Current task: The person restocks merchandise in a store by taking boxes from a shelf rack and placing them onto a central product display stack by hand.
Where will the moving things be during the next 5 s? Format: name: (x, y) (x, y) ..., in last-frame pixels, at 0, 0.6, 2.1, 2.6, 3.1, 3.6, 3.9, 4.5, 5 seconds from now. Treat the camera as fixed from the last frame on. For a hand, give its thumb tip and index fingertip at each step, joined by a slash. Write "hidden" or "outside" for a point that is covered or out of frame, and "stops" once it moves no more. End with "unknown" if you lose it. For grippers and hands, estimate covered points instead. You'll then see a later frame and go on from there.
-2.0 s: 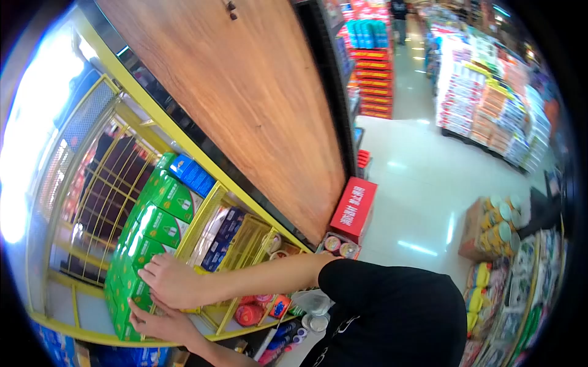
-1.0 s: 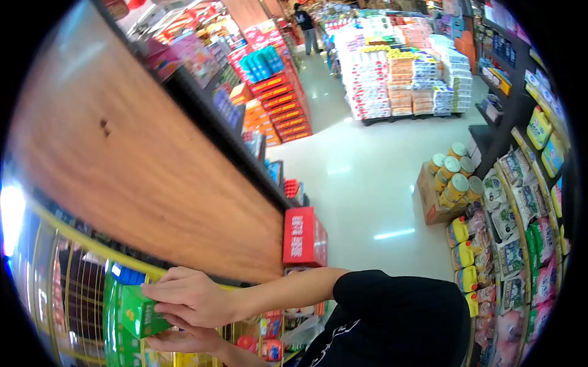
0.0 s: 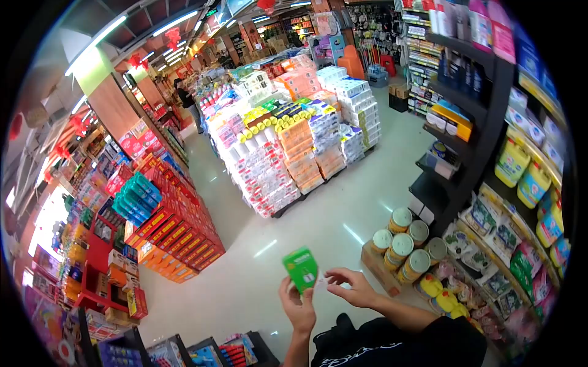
green mosquito repellent box: (301, 269) (304, 169) (279, 102) stops
left hand: (310, 288)/(289, 277) (308, 182)/(298, 179) (285, 107)/(278, 110) (279, 122)/(273, 126) (260, 165)/(254, 172) (262, 255)/(260, 267) (286, 327)/(288, 340) outside unknown
right hand: (329, 289)/(327, 274) (316, 178)/(316, 177) (285, 107)/(287, 109) (283, 107)/(285, 106) (260, 154)/(254, 152) (246, 241)/(232, 245) (248, 313)/(234, 322) outside unknown

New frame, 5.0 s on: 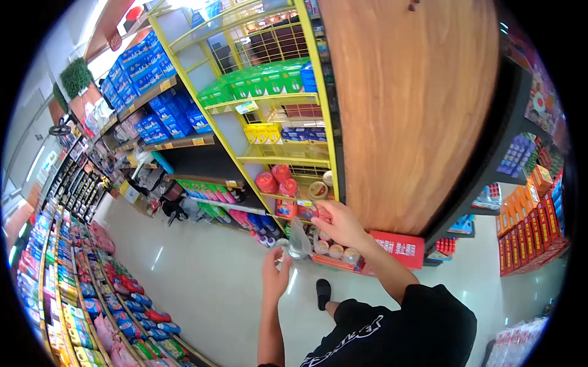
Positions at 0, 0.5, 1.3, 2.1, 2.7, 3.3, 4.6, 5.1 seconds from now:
green mosquito repellent box: hidden (216, 89) (208, 85) (413, 328) outside hidden hidden hidden
left hand: (289, 257)/(281, 249) (221, 134)/(213, 124) (213, 98)/(199, 86) (386, 338)/(408, 317) outside/(489, 365) unknown
right hand: (314, 221)/(318, 203) (229, 116)/(234, 103) (219, 94)/(223, 84) (406, 344)/(423, 346) outside unknown

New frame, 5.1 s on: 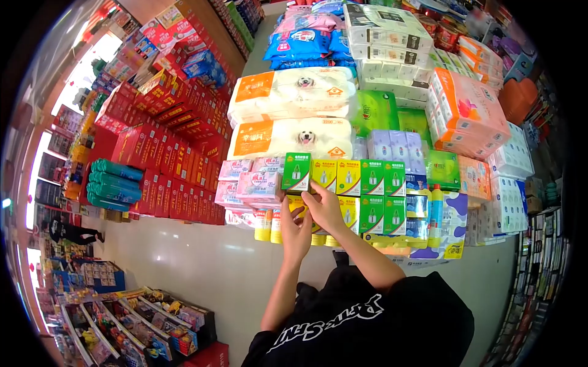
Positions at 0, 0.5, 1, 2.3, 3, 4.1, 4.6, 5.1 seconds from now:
left hand: (310, 211)/(287, 195) (245, 306)/(231, 295) outside outside outside unknown
right hand: (303, 193)/(304, 182) (265, 254)/(278, 226) (185, 360)/(177, 342) outside outside unknown

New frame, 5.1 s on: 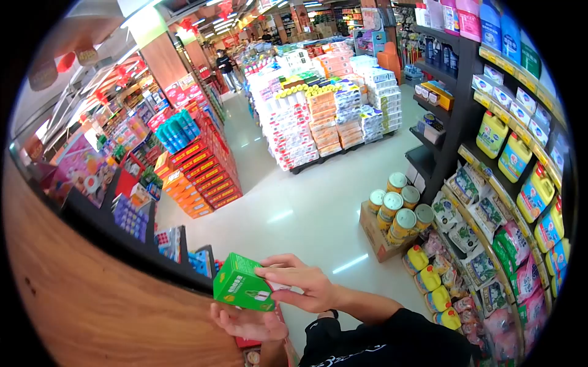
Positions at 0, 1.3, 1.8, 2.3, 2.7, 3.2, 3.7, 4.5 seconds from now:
green mosquito repellent box: (246, 284) (297, 97) (294, 85) (286, 82) stops
left hand: (265, 314)/(218, 308) (297, 104)/(293, 101) (293, 89)/(289, 87) (289, 83)/(283, 84) (287, 85)/(279, 82) (284, 96)/(272, 98) (272, 132)/(260, 139) (299, 263)/(305, 284)
right hand: (277, 298)/(264, 274) (303, 97)/(303, 91) (296, 86)/(299, 84) (289, 82)/(291, 82) (287, 81)/(287, 80) (282, 84)/(282, 79) (259, 118)/(251, 114) (235, 238)/(207, 240)

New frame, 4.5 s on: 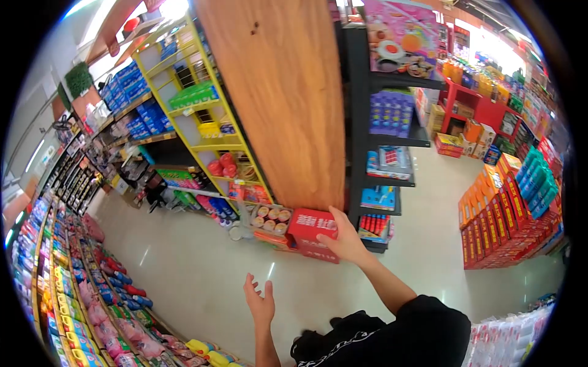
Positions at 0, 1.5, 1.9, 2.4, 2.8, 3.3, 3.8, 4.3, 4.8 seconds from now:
green mosquito repellent box: hidden (184, 91) (180, 94) (151, 112) (142, 184) (235, 334) outside hidden hidden
left hand: (269, 283)/(249, 274) (192, 99)/(190, 94) (188, 101)/(185, 95) (173, 129)/(169, 111) (193, 216)/(201, 200) (273, 320)/(292, 319) outside outside unknown
right hand: (320, 238)/(332, 206) (194, 101)/(196, 92) (191, 103)/(193, 96) (174, 128)/(167, 119) (185, 218)/(173, 213) (273, 337)/(278, 352) outside unknown

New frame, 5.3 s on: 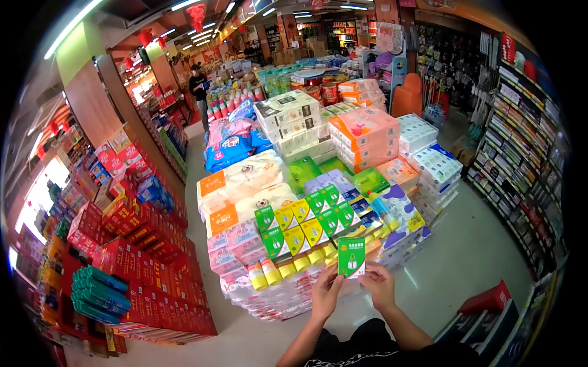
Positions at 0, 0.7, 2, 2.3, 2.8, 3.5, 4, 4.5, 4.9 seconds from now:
green mosquito repellent box: (351, 257) (312, 183) (289, 242) hidden hidden hidden hidden hidden hidden
left hand: (340, 279)/(335, 264) (324, 224)/(302, 223) outside outside unknown
right hand: (360, 279)/(365, 266) (318, 212)/(318, 210) outside outside unknown

